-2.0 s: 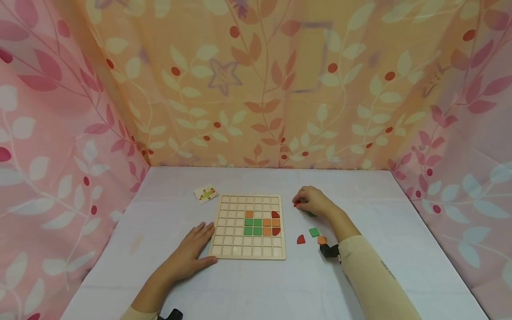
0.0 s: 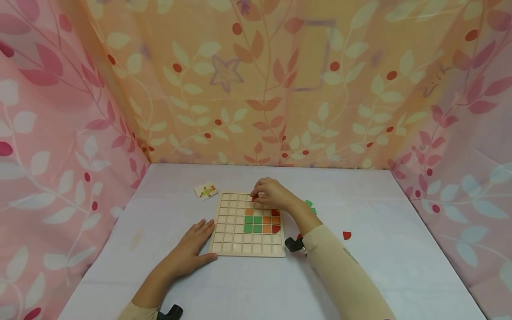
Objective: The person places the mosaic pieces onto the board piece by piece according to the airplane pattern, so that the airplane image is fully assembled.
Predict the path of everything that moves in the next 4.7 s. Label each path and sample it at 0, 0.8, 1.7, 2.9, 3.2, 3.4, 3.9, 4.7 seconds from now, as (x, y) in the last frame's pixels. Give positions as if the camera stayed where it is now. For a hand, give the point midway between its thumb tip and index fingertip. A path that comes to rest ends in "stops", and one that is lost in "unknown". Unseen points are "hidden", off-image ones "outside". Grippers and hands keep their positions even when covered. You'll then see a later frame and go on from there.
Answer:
right hand: (251, 200) (246, 205) (245, 206) (252, 197) (264, 195) (275, 197) (304, 211) (325, 235)

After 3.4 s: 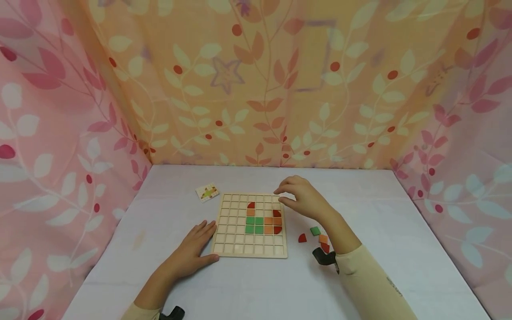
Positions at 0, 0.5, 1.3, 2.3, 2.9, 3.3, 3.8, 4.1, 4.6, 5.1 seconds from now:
orange square mosaic piece: (323, 239) (323, 239) (323, 239) (324, 239) (323, 239) (324, 239) (326, 232) (324, 226) (301, 218) (276, 216)
right hand: (276, 198) (306, 211) (326, 235) (324, 241) (324, 241) (323, 241) (327, 234) (323, 228) (301, 220) (273, 218)

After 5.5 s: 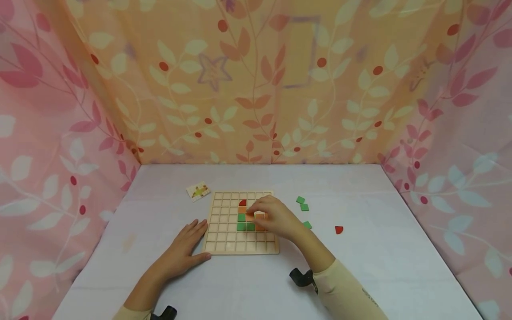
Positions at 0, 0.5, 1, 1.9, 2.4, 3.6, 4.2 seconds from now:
orange square mosaic piece: (250, 218) (241, 226) (241, 233) stops
right hand: (248, 219) (238, 228) (238, 234) (237, 238) (237, 239) (239, 234) (285, 221)

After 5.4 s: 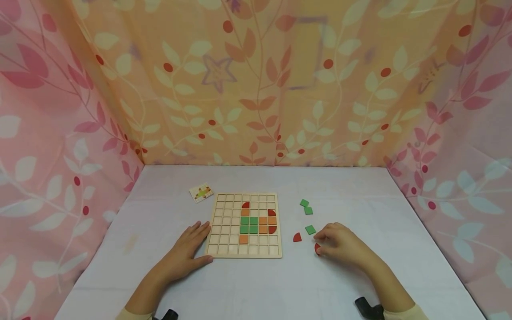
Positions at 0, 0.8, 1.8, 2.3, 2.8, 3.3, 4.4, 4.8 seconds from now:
red quarter-circle mosaic piece: (318, 249) (318, 247) (312, 244) (294, 232) (271, 227) (252, 231) (244, 245) (244, 247)
right hand: (316, 248) (317, 251) (311, 247) (292, 236) (269, 231) (249, 235) (241, 248) (241, 250)

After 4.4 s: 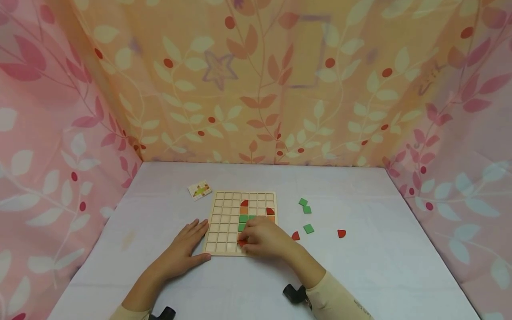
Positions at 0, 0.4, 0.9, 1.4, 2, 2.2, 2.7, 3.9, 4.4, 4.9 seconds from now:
right hand: (239, 246) (239, 249) (239, 251) (239, 251) (239, 251) (239, 251) (238, 249) (295, 215) (306, 220) (307, 229)

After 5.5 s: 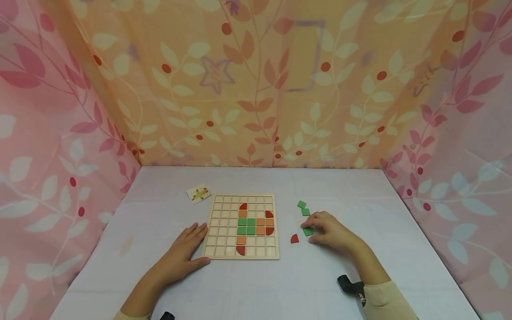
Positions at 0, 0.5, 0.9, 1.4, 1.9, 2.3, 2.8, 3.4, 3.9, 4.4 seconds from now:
green square mosaic piece: (308, 231) (308, 233) (309, 234) (303, 223) (280, 217) (259, 214) (239, 215) (233, 218) stops
right hand: (305, 236) (306, 236) (305, 237) (300, 228) (276, 221) (255, 216) (234, 218) (227, 220) stops

